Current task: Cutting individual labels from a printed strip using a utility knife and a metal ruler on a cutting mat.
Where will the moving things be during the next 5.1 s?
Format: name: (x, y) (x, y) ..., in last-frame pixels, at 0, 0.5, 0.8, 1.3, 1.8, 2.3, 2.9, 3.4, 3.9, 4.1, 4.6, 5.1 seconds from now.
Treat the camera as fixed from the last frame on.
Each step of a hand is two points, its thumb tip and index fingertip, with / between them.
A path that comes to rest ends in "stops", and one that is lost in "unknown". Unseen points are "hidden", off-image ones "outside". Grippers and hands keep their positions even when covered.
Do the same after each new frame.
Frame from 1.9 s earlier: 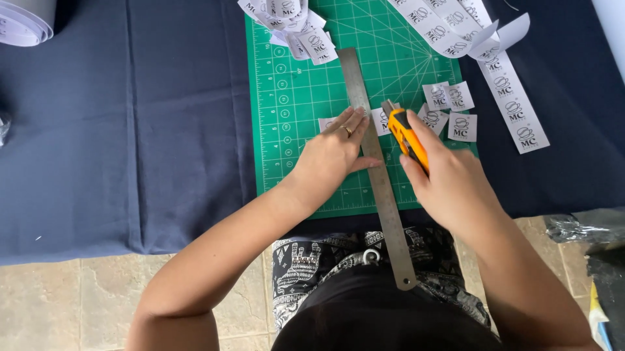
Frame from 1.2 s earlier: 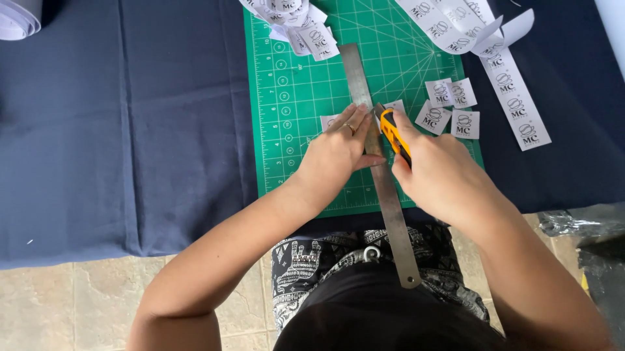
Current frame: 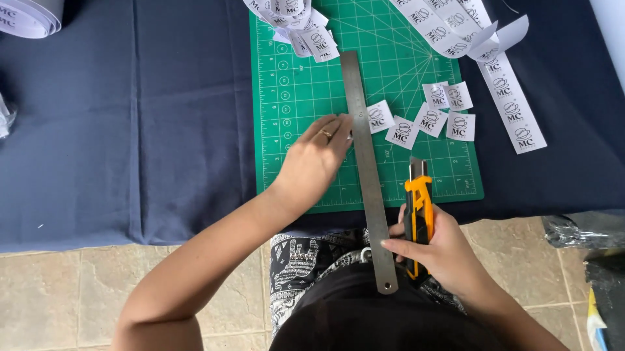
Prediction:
orange and black utility knife: (419, 216) (422, 222) (422, 222) (426, 221) (429, 220) (429, 220) (395, 142) (369, 136) (368, 142) (375, 156) (480, 156) (534, 137)
short piece of MC label strip: (369, 119) (368, 121) (366, 122) (367, 123) (367, 122) (367, 123) (367, 124) (367, 121) (366, 121) (359, 122) (339, 125) (320, 117)
left hand: (348, 139)/(351, 117) (366, 163)/(363, 121) (365, 167)/(359, 126) (365, 164)/(354, 121) (367, 163)/(356, 121) (366, 164)/(355, 121) (365, 167)/(355, 121) (366, 166)/(355, 119) (366, 168)/(354, 117) (364, 170)/(355, 117) (355, 148)/(341, 114) (337, 135)/(323, 121)
right hand: (386, 242)/(399, 222) (391, 246)/(401, 228) (394, 249)/(402, 231) (396, 249)/(406, 232) (398, 247)/(408, 232) (398, 247)/(407, 230) (394, 164)/(398, 114) (381, 160)/(379, 109) (382, 173)/(378, 122) (389, 189)/(384, 136) (477, 178)/(500, 132) (521, 152)/(546, 124)

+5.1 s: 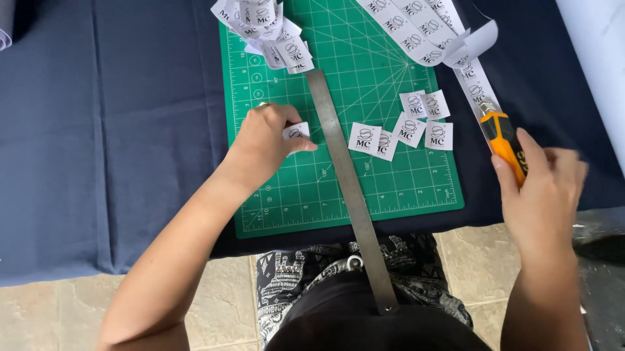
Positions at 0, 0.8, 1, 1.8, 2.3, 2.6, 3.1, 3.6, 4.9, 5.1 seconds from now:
orange and black utility knife: (508, 151) (538, 169) stops
long MC label strip: (394, 22) (394, 22) (394, 22) (394, 22) (394, 22) (394, 22) (394, 22) (394, 22) (305, 104) (265, 131)
small bunch of cut MC labels: (424, 118) (415, 130) (414, 132) (405, 145) (402, 154) (406, 155) (392, 130) (388, 107) (272, 24) (272, 24)
square MC label: (364, 138) (391, 148) (395, 148) hidden hidden hidden hidden hidden hidden hidden
left hand: (315, 149)/(299, 135) (399, 171)/(394, 97) (403, 174)/(396, 113) (387, 160)/(391, 110) (378, 182)/(373, 139) (391, 177)/(392, 134) (401, 122)/(383, 89) (391, 96)/(398, 88) (379, 94)/(435, 77) (308, 124)/(378, 113)
right hand: (497, 161)/(519, 133) (413, 157)/(413, 112) (410, 150)/(412, 109) (411, 160)/(405, 115) (403, 158)/(408, 146) (400, 161)/(398, 138) (388, 143)/(387, 104) (392, 106)/(397, 53) (474, 231)/(459, 224) (379, 277)/(382, 287)

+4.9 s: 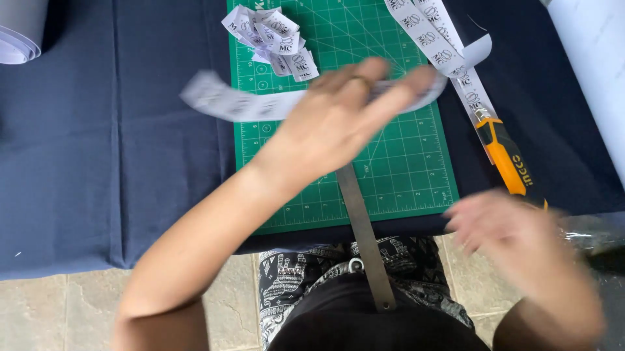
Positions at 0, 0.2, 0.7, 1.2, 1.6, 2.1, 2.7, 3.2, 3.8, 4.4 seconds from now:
metal ruler: (352, 194) (353, 196) (457, 141) (379, 178) stops
orange and black utility knife: (510, 163) (510, 163) (510, 163) (510, 163) (510, 163) (510, 163) (565, 136) (391, 143) (375, 141) (383, 179)
long MC label strip: (308, 101) (271, 127) (302, 139) (308, 140) stops
left hand: (375, 90)/(424, 74) (311, 119)/(375, 109) (367, 160)/(378, 129) (368, 161)/(372, 128) (380, 185)/(372, 130) (381, 184)/(371, 128) (380, 191)/(369, 130) stops
right hand: (469, 225)/(455, 218) (378, 270)/(380, 281) (457, 256)/(449, 268) (391, 254)/(407, 269) (383, 251)/(384, 264) (414, 247)/(405, 244) (571, 164)/(558, 151) (414, 168)/(407, 134) (392, 177)/(393, 133) (402, 218)/(401, 172)

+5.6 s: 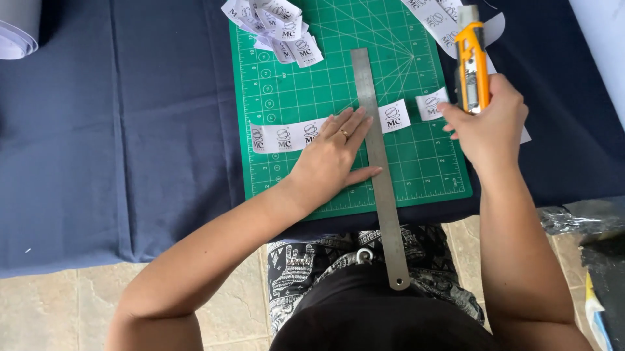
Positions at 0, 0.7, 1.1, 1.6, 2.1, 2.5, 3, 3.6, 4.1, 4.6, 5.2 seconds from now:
orange and black utility knife: (473, 66) (427, 194) (432, 193) (439, 152) (407, 140) (401, 146) (432, 187) (430, 83) (443, 192) (415, 219) (424, 218)
long MC label strip: (330, 130) (330, 130) (331, 129) (331, 130) (329, 131) (331, 131) (313, 133) (320, 129) (325, 127) (337, 127) (338, 127)
square MC label: (433, 104) (433, 84) stops
square MC label: hidden hidden hidden hidden hidden hidden (403, 122) (398, 113) (419, 98) stops
left hand: (381, 172)/(369, 120) (381, 175)/(370, 120) (383, 176)/(370, 120) (384, 176)/(369, 121) (383, 177)/(369, 120) (385, 178)/(369, 118) (385, 177)/(369, 119) (384, 164)/(370, 107) (351, 135)/(348, 115) (383, 171)/(371, 114) (383, 173)/(361, 115)
right hand: (437, 103)/(465, 87) (395, 230)/(418, 216) (398, 231)/(415, 212) (434, 174)/(452, 124) (406, 158)/(400, 117) (401, 172)/(399, 125) (435, 213)/(432, 163) (398, 130)/(425, 116) (414, 225)/(439, 209) (384, 256)/(398, 233) (391, 255)/(409, 244)

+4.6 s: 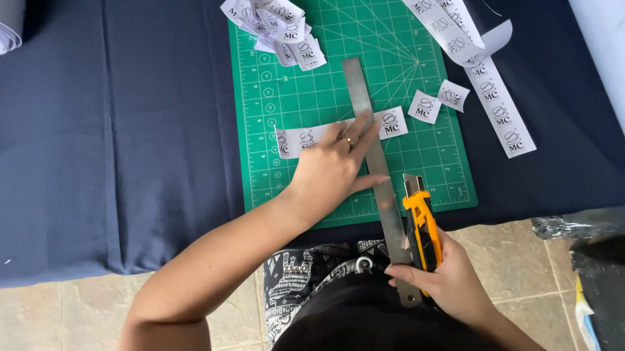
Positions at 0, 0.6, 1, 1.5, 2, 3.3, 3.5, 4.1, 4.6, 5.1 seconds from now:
orange and black utility knife: (423, 232) (432, 231) (446, 221) (431, 214) (435, 203) (407, 143) (406, 141) (430, 194) (404, 146) (444, 206)
long MC label strip: (341, 135) (342, 135) (342, 135) (342, 134) (342, 134) (341, 135) (342, 134) (326, 138) (329, 138) (352, 129)
square MC label: hidden hidden hidden hidden hidden hidden hidden (407, 134) (413, 127) (448, 111)
left hand: (388, 181)/(377, 123) (388, 183)/(366, 123) (387, 183)/(367, 123) (387, 183)/(368, 123) (385, 183)/(366, 124) (388, 184)/(368, 121) (386, 183)/(371, 116) (386, 184)/(368, 122) (350, 171)/(347, 134) (382, 164)/(370, 116)
right hand: (389, 269)/(402, 245) (396, 268)/(414, 256) (413, 253)/(423, 242) (403, 246)/(418, 227) (421, 237)/(426, 221) (407, 164)/(397, 117) (409, 165)/(397, 116) (430, 218)/(418, 166) (394, 178)/(407, 121) (417, 249)/(431, 225)

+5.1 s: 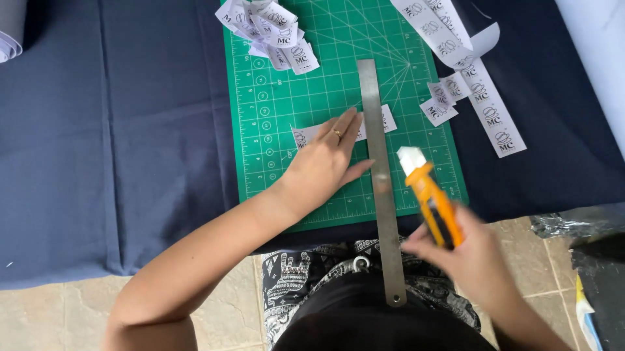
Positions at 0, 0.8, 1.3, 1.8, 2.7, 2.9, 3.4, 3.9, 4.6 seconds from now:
metal ruler: (381, 182) (369, 190) (371, 191) (370, 189) (370, 190) (372, 190) (371, 188) stops
orange and black utility knife: (435, 205) (407, 226) (412, 227) (448, 189) (390, 148) (384, 147) (397, 183) (418, 130) (416, 210)
long MC label strip: (344, 130) (343, 130) (341, 130) (342, 130) (340, 130) (341, 130) (323, 134) (332, 132) (331, 125)
square MC label: hidden hidden hidden hidden hidden hidden (388, 130) (388, 131) (425, 107)
left hand: (374, 164)/(361, 117) (373, 200)/(353, 128) (374, 202)/(355, 126) (374, 202)/(356, 125) (375, 202)/(358, 123) (377, 202)/(359, 122) (377, 203)/(358, 125) (359, 160)/(354, 117) (335, 146)/(328, 116)
right hand: (408, 247)/(423, 223) (385, 266)/(390, 245) (390, 267)/(396, 246) (428, 224)/(433, 207) (390, 166)/(387, 118) (387, 169)/(384, 115) (399, 212)/(394, 156) (387, 167)/(410, 145) (392, 237)/(415, 226)

